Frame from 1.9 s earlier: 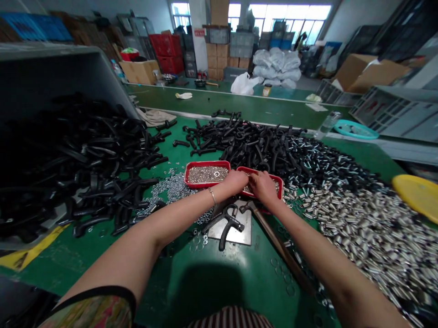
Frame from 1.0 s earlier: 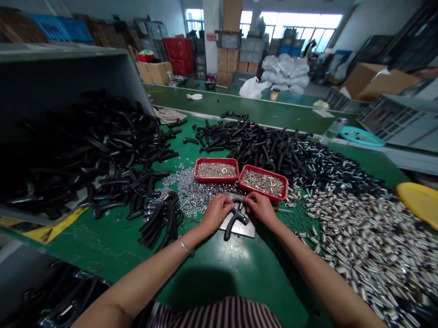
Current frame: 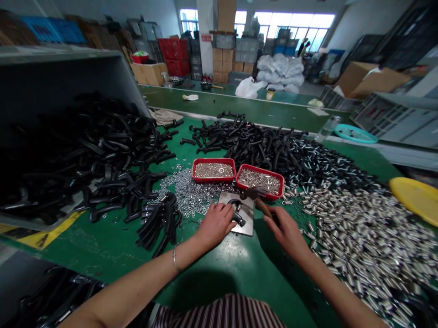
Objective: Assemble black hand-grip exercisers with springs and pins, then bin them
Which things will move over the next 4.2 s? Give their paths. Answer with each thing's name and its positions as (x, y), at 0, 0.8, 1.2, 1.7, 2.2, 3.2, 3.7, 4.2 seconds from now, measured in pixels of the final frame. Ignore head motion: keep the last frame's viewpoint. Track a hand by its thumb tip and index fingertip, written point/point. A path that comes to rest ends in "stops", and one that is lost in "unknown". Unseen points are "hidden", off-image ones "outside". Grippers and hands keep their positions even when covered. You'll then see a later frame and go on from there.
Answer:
wooden-handled hammer: (270, 217) (282, 221) (322, 228) (314, 223) stops
red-handled screwdriver: (272, 208) (272, 208) (272, 208) (267, 190) (241, 178) (243, 185) (241, 187) (241, 189)
left hand: (237, 223)/(237, 212) (232, 221)/(228, 198) (229, 205)/(227, 195) (231, 212)/(230, 203) (233, 213)/(229, 203) (234, 216)/(230, 203) stops
right hand: (266, 219)/(263, 211) (276, 218)/(275, 218) (300, 211)/(298, 206) (266, 202)/(269, 202) (251, 192)/(252, 194) (252, 192)/(254, 194) (245, 194)/(248, 196) (247, 194)/(249, 197)

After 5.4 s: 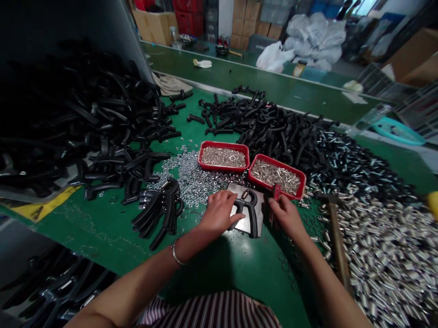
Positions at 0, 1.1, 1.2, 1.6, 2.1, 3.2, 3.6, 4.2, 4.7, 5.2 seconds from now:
red-handled screwdriver: (275, 201) hidden hidden (281, 230) stops
left hand: (244, 218)/(241, 199) (240, 195)/(238, 197) (244, 200)/(241, 203) (247, 204)/(244, 204) (241, 193)/(242, 190) (219, 155)/(220, 155) (218, 155)/(219, 155) (219, 154)/(220, 155) (218, 155)/(219, 155) (227, 168)/(229, 170)
right hand: (268, 202)/(271, 206) (231, 158)/(229, 158) (234, 155)/(232, 155) (275, 178)/(274, 180) (255, 205)/(252, 206) (251, 205)/(249, 207) (252, 206)/(249, 209) (251, 206)/(249, 208) (250, 207)/(247, 209) (254, 207)/(257, 209)

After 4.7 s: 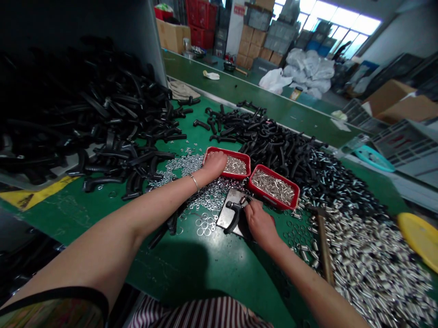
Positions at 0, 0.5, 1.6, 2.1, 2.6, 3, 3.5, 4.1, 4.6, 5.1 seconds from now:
wooden-handled hammer: (324, 247) (324, 247) (324, 247) (333, 252) (320, 247) (306, 240) (295, 221) (348, 261) (330, 250) (330, 250)
red-handled screwdriver: (276, 236) (276, 236) (276, 236) (276, 236) (276, 236) (276, 236) (276, 236) (276, 236) (277, 227) (272, 204)
left hand: (223, 160)/(223, 160) (234, 173)/(234, 175) (250, 193)/(250, 195) (250, 195)/(249, 197) (254, 197)/(251, 198) (248, 211)/(249, 206) (243, 213)/(244, 200) (220, 161)/(218, 161) (232, 170)/(230, 171) (237, 225)/(237, 224)
right hand: (250, 212)/(246, 214) (255, 211)/(257, 213) (306, 229)/(302, 232) (323, 241)/(324, 236) unknown

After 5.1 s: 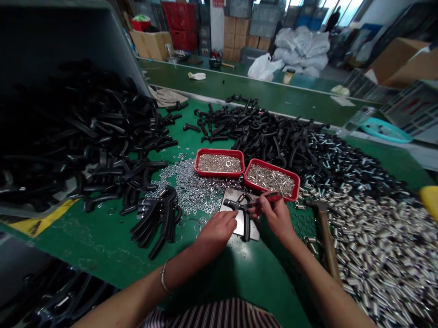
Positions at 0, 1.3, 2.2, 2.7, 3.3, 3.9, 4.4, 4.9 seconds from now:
black hand-grip exerciser: (241, 212) (242, 210) (242, 212) (242, 212) (242, 217) (242, 215) (239, 221) (157, 206)
wooden-handled hammer: (329, 244) (329, 244) (332, 246) (306, 237) (271, 226) (273, 210) (327, 242) (323, 242)
red-handled screwdriver: (266, 200) (271, 206) (276, 221) stops
bunch of black hand-grip exercisers: (158, 219) (158, 219) (158, 219) (158, 219) (158, 219) (158, 219) (158, 219) (150, 231)
left hand: (235, 225)/(235, 225) (238, 218)/(237, 219) (240, 214)/(244, 210) (238, 218)/(236, 207) (238, 218)/(235, 208) (238, 219)/(235, 207) (227, 227)/(225, 224) (145, 215)/(134, 218)
right hand: (262, 196)/(263, 198) (264, 205)/(270, 207) (318, 225)/(324, 221) unknown

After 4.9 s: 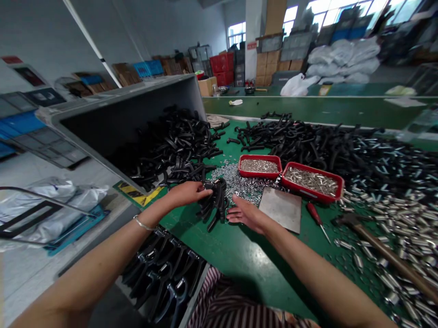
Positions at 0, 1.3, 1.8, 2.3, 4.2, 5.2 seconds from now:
bunch of black hand-grip exercisers: (214, 204) (214, 211) (208, 217) (205, 219) (223, 227) (154, 241)
left hand: (213, 192)/(203, 196) (212, 197)/(209, 215) (201, 233)/(202, 208) (197, 237)/(199, 214) (211, 246)/(216, 239) unknown
right hand: (233, 195)/(230, 204) (212, 207)/(207, 219) (203, 241)/(208, 215) (212, 186)/(203, 191) (210, 204)/(209, 209) (154, 254)/(151, 241)

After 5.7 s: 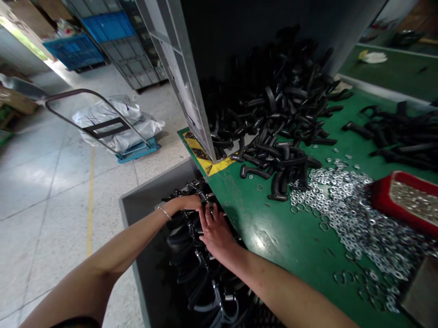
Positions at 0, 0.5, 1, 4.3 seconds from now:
right hand: (201, 234)/(201, 207) (204, 256)/(201, 235) outside outside

